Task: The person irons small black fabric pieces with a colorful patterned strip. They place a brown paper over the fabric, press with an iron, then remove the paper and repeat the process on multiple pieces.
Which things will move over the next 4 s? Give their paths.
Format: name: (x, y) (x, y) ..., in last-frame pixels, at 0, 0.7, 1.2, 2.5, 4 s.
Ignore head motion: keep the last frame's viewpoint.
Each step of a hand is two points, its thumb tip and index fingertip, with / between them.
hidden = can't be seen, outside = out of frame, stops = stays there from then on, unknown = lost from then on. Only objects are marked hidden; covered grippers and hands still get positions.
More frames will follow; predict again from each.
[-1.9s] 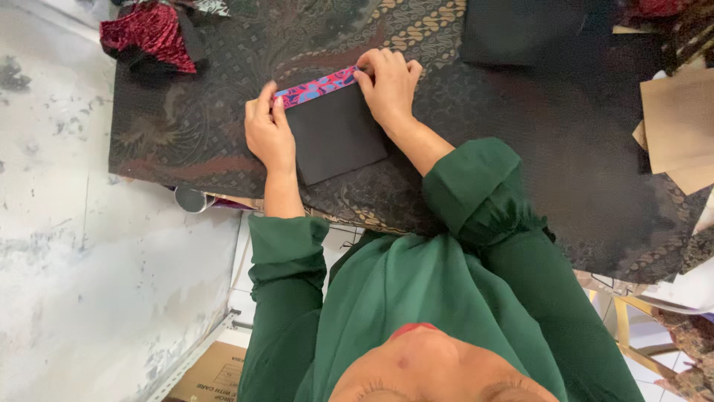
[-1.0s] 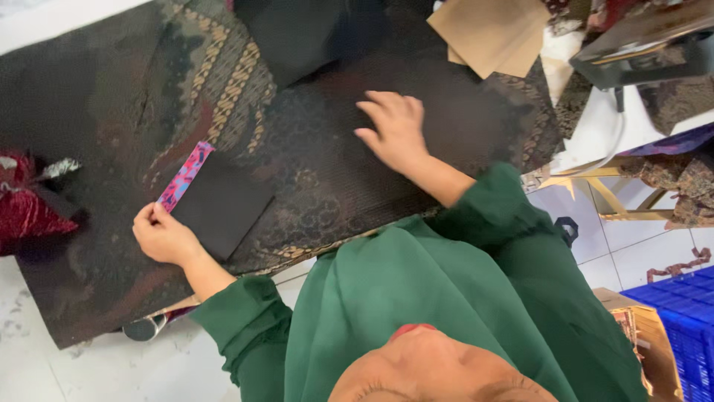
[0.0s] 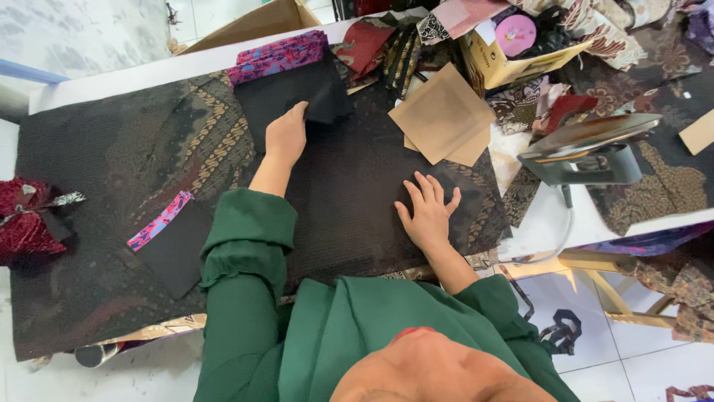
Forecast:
black fabric piece with pink patterned strip: (290, 89) (285, 78) (335, 176) (338, 195) (354, 194)
gray and chrome clothes iron: (589, 151) (589, 151) (589, 151) (509, 146) (531, 146)
square brown paper: (442, 113) (442, 113) (442, 113) (442, 113) (366, 151)
left hand: (302, 119)/(305, 103) (290, 96)/(288, 81) (358, 232)/(355, 194) (329, 237)/(320, 208) (351, 246)/(347, 222)
right hand: (399, 204)/(407, 183) (401, 199)/(408, 179) (570, 169)/(623, 182) (515, 132)/(527, 131) (385, 187)/(374, 176)

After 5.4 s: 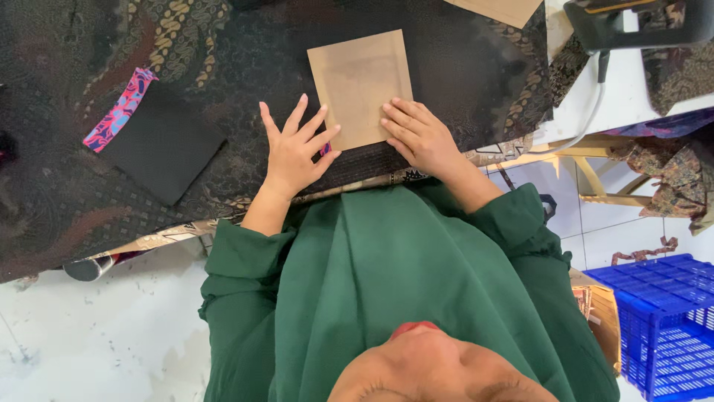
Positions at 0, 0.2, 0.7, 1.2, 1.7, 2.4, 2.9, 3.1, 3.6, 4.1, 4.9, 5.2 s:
black fabric piece with pink patterned strip: (327, 147) (327, 147) (327, 147) (327, 147) (367, 120) (418, 84) (403, 78) (399, 80) (399, 78) (412, 73) (402, 53) (396, 45)
gray and chrome clothes iron: (638, 22) (638, 22) (638, 22) (638, 22) (638, 22) (638, 22) (638, 22) (638, 22) (638, 22) (638, 22) (450, 130) (440, 90)
left hand: (338, 153)/(338, 129) (338, 153)/(338, 130) (338, 152)/(339, 130) (337, 151)/(338, 131) (361, 125)/(354, 98) (369, 120)/(387, 69) (366, 130)/(385, 76) (367, 119)/(383, 71) (356, 119)/(406, 92) (376, 121)/(412, 85) (375, 125)/(407, 88) (374, 125)/(393, 78)
right hand: (389, 140)/(384, 119) (389, 140)/(383, 120) (389, 141)/(384, 120) (389, 139)/(384, 120) (389, 135)/(385, 119) (403, 8)/(410, 1) (403, 113)/(417, 98) (403, 118)/(411, 108) (396, 144)/(401, 117) (696, 4)/outside (430, 100)/(459, 88) (420, 56)/(448, 42)

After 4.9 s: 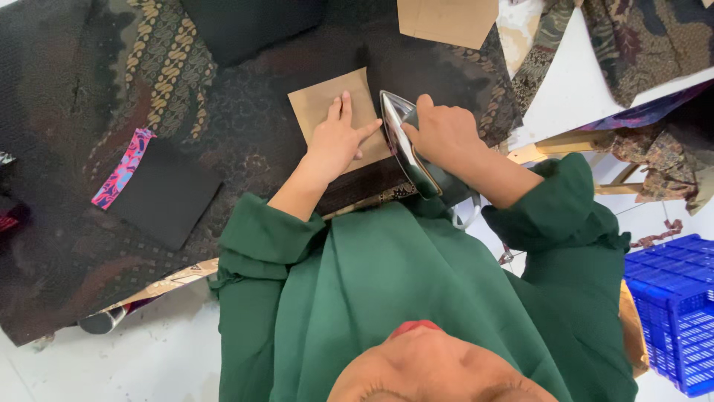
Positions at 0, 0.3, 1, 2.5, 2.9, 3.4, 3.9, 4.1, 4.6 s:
black fabric piece with pink patterned strip: (373, 89) (366, 83) (351, 68) (333, 94) (293, 125) (295, 128) (300, 159) (300, 156) (298, 146)
gray and chrome clothes iron: (422, 154) (408, 119) (409, 124) (407, 71) (371, 51) (338, 61) (347, 67) (347, 66) (353, 66)
left hand: (357, 156)/(381, 119) (356, 156)/(367, 112) (355, 57)/(352, 44) (380, 111)/(375, 94) (371, 114)/(374, 96) (360, 120)/(357, 111) (288, 148)/(283, 145) (292, 139)/(279, 137) (278, 113)/(281, 123)
right hand: (403, 128)/(428, 115) (389, 90)/(412, 75) (386, 98)/(410, 85) (384, 58)/(390, 26) (320, 62)/(336, 36) (292, 79)/(306, 56) (301, 87)/(318, 65) stops

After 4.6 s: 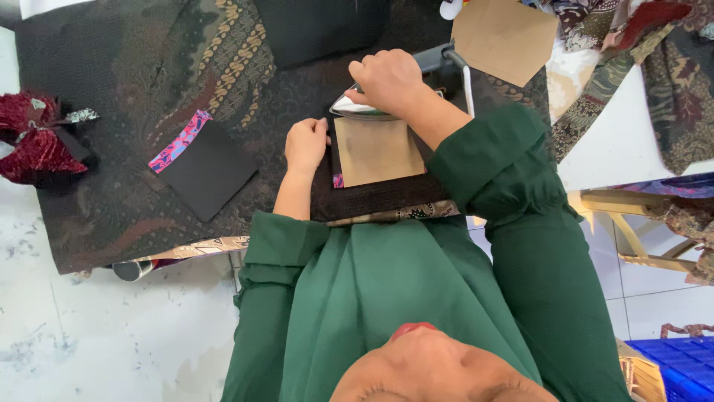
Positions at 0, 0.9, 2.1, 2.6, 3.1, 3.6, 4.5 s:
black fabric piece with pink patterned strip: (336, 152) (385, 141) (381, 151) (381, 149) (379, 146) (370, 156) (370, 156)
gray and chrome clothes iron: (398, 86) (426, 82) (370, 89) (370, 89) (370, 89) (369, 82) (348, 126)
left hand: (323, 119)/(324, 129) (356, 126)/(342, 109) (353, 187)/(349, 175) (356, 195)/(353, 175) (387, 199)/(415, 168) (390, 197)/(398, 174) (363, 214)/(359, 209)
right hand: (350, 94)/(368, 78) (379, 92)/(396, 74) (429, 189)/(424, 163) (424, 193)/(420, 167) (425, 202)/(418, 183) (320, 101)/(327, 61) (340, 164)/(339, 154)

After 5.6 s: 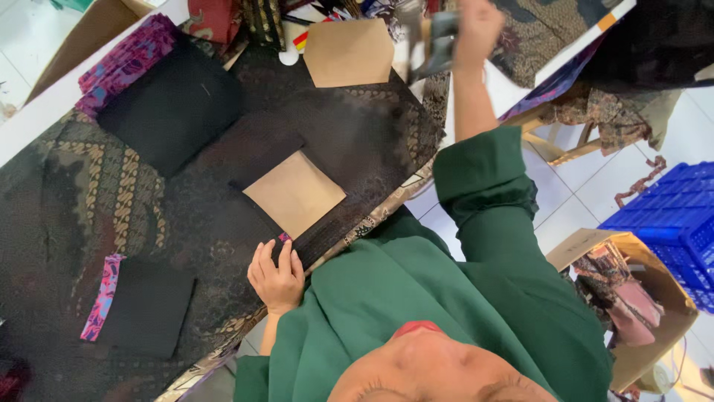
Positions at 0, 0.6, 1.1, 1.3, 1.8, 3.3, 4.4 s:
gray and chrome clothes iron: (430, 39) (444, 36) stops
square brown paper: (295, 194) (295, 194) (295, 194) (295, 194) (295, 194) (282, 182) (300, 70)
brown paper with angled corners: (348, 54) (347, 45) (222, 198) (214, 210) (267, 217) (344, 68) (344, 68)
left hand: (292, 251)/(288, 241) (292, 248)/(286, 237) (291, 252)/(282, 240) (291, 252)/(282, 240) (271, 257)/(268, 254) (275, 214)/(245, 188) (268, 250)/(262, 242)
right hand: outside/(461, 20) (360, 84)/(355, 48) (258, 180)/(238, 183) (231, 199)/(216, 214) (287, 202)/(267, 219) (314, 201)/(291, 180) (336, 191)/(320, 186)

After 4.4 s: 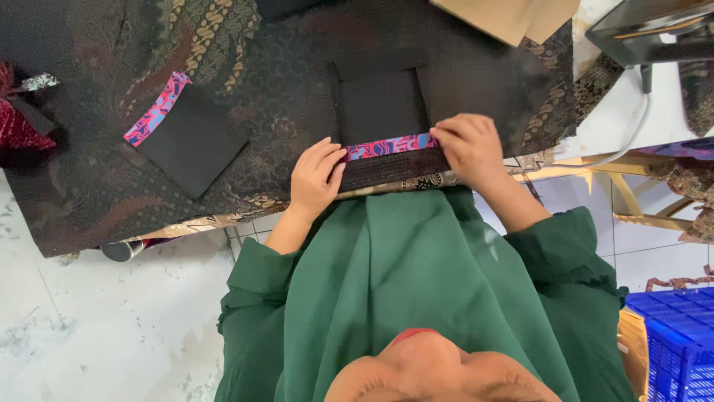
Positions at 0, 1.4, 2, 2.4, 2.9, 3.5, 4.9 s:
black fabric piece with pink patterned strip: (383, 113) (184, 136) (194, 134) (189, 139) (188, 142) (195, 139) (203, 128)
left hand: (341, 161)/(341, 150) (147, 143)/(112, 138) (157, 142)/(135, 133) (154, 140)/(140, 135) (154, 140)/(136, 136) (153, 140)/(132, 134) (175, 160)/(151, 148)
right hand: (442, 140)/(432, 126) (179, 72)/(185, 70) (192, 84)/(192, 71) (256, 148)/(239, 141) (249, 146)/(237, 142) (254, 134)/(241, 130) (218, 97)/(197, 49)

